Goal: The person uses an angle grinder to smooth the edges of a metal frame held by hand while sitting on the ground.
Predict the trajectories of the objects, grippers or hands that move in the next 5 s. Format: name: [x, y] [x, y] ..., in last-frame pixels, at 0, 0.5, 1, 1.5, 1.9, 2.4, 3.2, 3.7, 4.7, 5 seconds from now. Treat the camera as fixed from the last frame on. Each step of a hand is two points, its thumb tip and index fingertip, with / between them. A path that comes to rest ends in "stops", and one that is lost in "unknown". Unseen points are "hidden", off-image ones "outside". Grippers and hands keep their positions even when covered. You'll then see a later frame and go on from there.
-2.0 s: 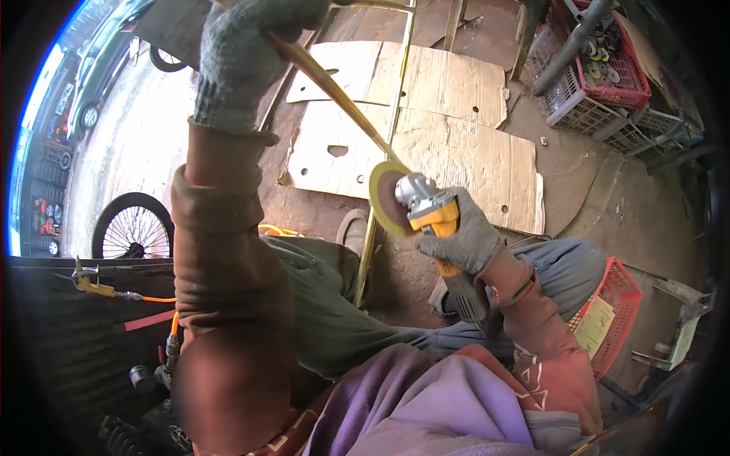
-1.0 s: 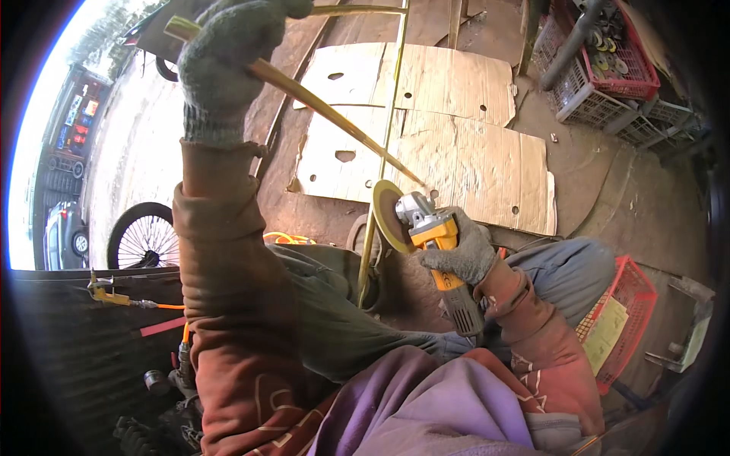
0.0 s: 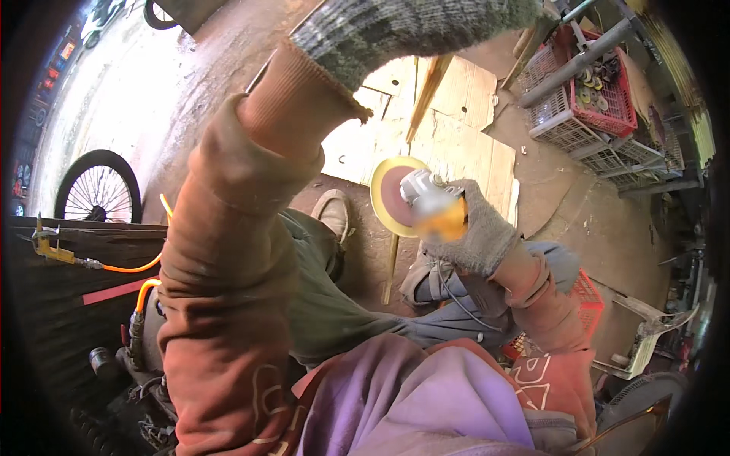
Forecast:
yellow angle grinder: [431, 210] [442, 230] [450, 222] [459, 204] [450, 210] [459, 224] [473, 222] [465, 235] [458, 215] [450, 200]
gold metal tube frame: [427, 93] [435, 112] [455, 114] [469, 110] [478, 116] [637, 61] [500, 30] [507, 32] [516, 117] [464, 114]
left hand: [536, 12]/[507, 12] [567, 46]/[531, 34] [597, 66]/[554, 52] [603, 70]/[571, 59] [624, 102]/[594, 68] [622, 101]/[588, 74] [632, 127]/[608, 94] [638, 143]/[620, 107] [617, 119]/[604, 92] [593, 66]/[568, 57]
right hand: [428, 245]/[448, 195] [442, 266]/[456, 213] [449, 259]/[465, 205] [456, 243]/[474, 188] [451, 249]/[467, 193] [464, 263]/[479, 207] [474, 257]/[491, 200] [470, 255]/[485, 205] [458, 249]/[479, 196] [449, 233]/[467, 184]

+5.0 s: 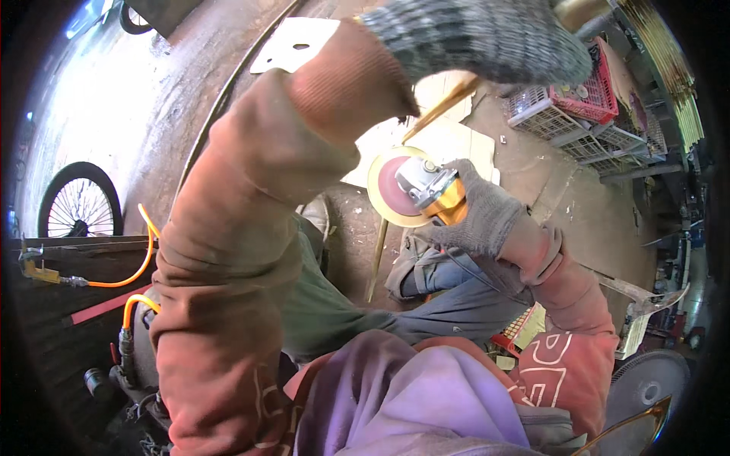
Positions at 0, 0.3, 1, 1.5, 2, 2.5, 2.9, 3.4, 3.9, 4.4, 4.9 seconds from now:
yellow angle grinder: [431, 194] [411, 199] [365, 199] [367, 214] [379, 187] [368, 185] [400, 209] [382, 190] [391, 183] [393, 199] [451, 181]
gold metal tube frame: [443, 106] [392, 72] [363, 66] [380, 62] [328, 74] [334, 64] [350, 60] [367, 54] [354, 54] [395, 70] [455, 91]
left hand: [576, 55]/[550, 46] outside unknown
right hand: [431, 227]/[447, 177] [412, 235]/[426, 186] [361, 236]/[374, 181] [369, 248]/[379, 192] [364, 217]/[373, 179] [360, 222]/[364, 176] [388, 246]/[402, 193] [374, 221]/[391, 176] [379, 219]/[397, 170] [401, 240]/[413, 182] [464, 222]/[473, 166]

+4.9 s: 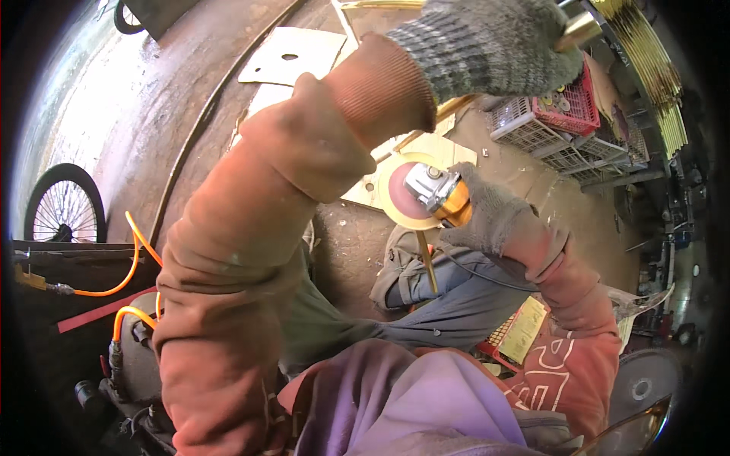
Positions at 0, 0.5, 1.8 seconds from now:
yellow angle grinder: [437, 195] [436, 212] [451, 233]
gold metal tube frame: [447, 109] [393, 9] [418, 16]
left hand: [579, 63]/[538, 45] [602, 103]/[552, 68] [588, 76]/[556, 74]
right hand: [450, 234]/[458, 179] [453, 250]/[459, 194] [467, 264]/[471, 210]

